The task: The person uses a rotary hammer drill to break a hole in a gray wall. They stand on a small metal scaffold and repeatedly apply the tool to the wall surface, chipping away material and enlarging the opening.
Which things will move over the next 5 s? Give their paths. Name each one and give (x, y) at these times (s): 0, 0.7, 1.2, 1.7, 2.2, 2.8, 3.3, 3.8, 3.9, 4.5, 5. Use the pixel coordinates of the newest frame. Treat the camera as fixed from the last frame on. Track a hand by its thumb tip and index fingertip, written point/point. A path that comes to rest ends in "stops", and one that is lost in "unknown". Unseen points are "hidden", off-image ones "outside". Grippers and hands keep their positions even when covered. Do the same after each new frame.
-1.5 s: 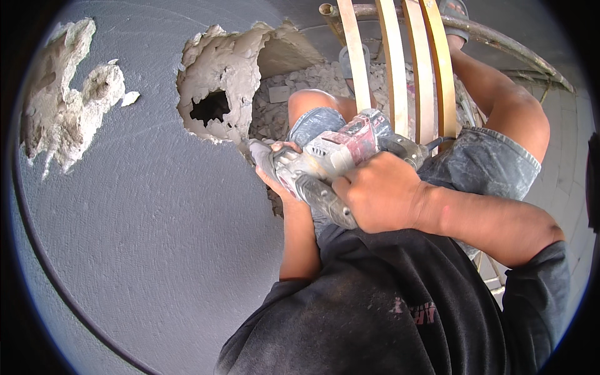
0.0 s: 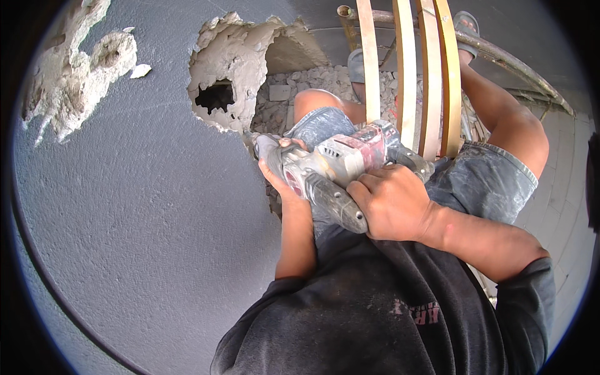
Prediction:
red and gray rotary hammer drill: (330, 169) (338, 175) (362, 153) (357, 128) (331, 157) (329, 149) (324, 139) (267, 149) (268, 154) (386, 156) (343, 144)
left hand: (261, 158)/(277, 142) (265, 156)/(288, 141) (284, 93)/(315, 88) (273, 78)/(302, 75) (234, 103)/(270, 99) (237, 99)/(271, 90) (231, 81)/(266, 72) (191, 104)/(218, 86) (191, 104)/(218, 85) (302, 84)/(325, 80) (240, 64)/(278, 63)
right hand: (363, 201)/(365, 197) (385, 225)/(372, 193) (409, 220)/(414, 189) (418, 197)/(423, 150) (388, 238)/(390, 184) (386, 220)/(388, 178) (368, 217)/(376, 167) (283, 232)/(280, 196) (283, 227)/(281, 194) (430, 227)/(439, 182) (394, 240)/(409, 178)

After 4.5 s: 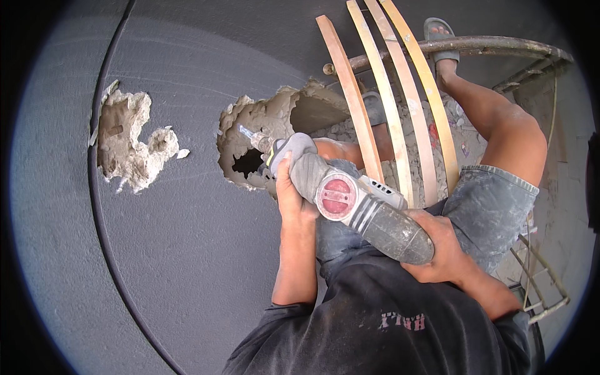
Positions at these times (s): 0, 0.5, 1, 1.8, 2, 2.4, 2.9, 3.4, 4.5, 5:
red and gray rotary hammer drill: (352, 200) (307, 196) (300, 190) (337, 193) (355, 194) (344, 173) (305, 184) (316, 151) (384, 214) (376, 221)
left hand: (286, 154)/(308, 146) (242, 148)/(268, 142) (235, 145)/(255, 135) (271, 154)/(291, 141) (288, 150)/(309, 143) (281, 132)/(297, 129) (244, 137)/(265, 131) (254, 119)/(269, 110) (303, 174)/(324, 152) (292, 184)/(312, 161)
right hand: (399, 257)/(398, 215) (349, 267)/(352, 216) (343, 251)/(340, 204) (396, 248)/(391, 220) (407, 253)/(407, 218) (393, 227)/(401, 198) (348, 249)/(355, 213) (367, 194)/(366, 167) (444, 257)/(449, 227) (437, 260)/(445, 237)

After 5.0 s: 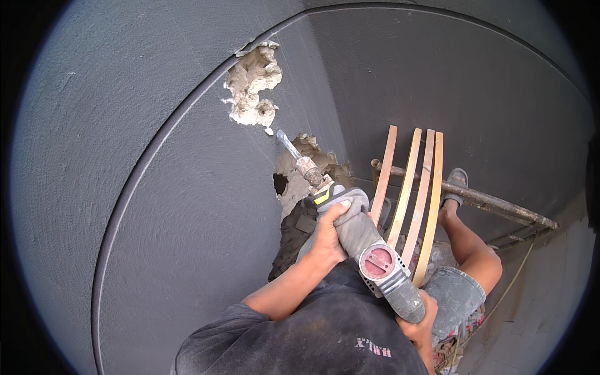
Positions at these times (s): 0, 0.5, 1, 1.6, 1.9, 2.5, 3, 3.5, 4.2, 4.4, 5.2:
red and gray rotary hammer drill: (377, 259) (360, 263) (310, 282) (299, 275) (301, 258) (266, 271) (261, 261) (350, 226) (372, 259) (356, 244) (320, 231)
left hand: (346, 203)/(359, 201) (291, 190)/(327, 183) (237, 198)/(277, 176) (226, 182)/(257, 162) (231, 178)/(258, 153) (220, 179)/(243, 163) (214, 179)/(243, 155) (291, 150)/(319, 147) (319, 179)/(351, 180) (269, 166)/(310, 155) (229, 147)/(270, 124)
right hand: (399, 314)/(412, 295) (382, 337)/(395, 318) (318, 361)/(331, 349) (307, 370)/(315, 359) (325, 368)/(346, 347) (253, 357)/(260, 358) (248, 344)/(253, 348) (376, 306)/(390, 281) (385, 327)/(397, 306) (382, 316)/(398, 294) (348, 331)/(354, 312)

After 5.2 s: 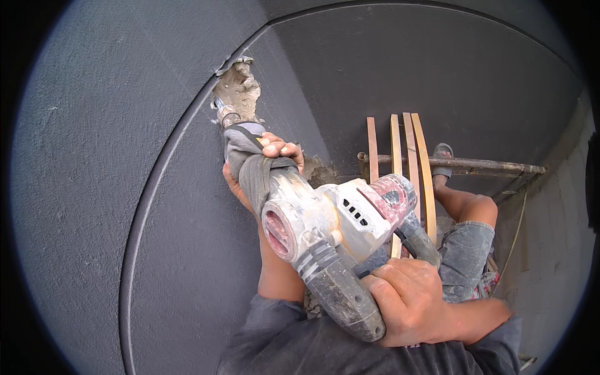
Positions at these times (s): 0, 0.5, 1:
red and gray rotary hammer drill: (323, 220) (318, 213) (405, 220)
left hand: (226, 165)/(260, 137) (225, 158)/(249, 137) (332, 159)/(360, 154)
right hand: (370, 305)/(371, 285) (346, 292)/(361, 278) (442, 283)/(443, 257)

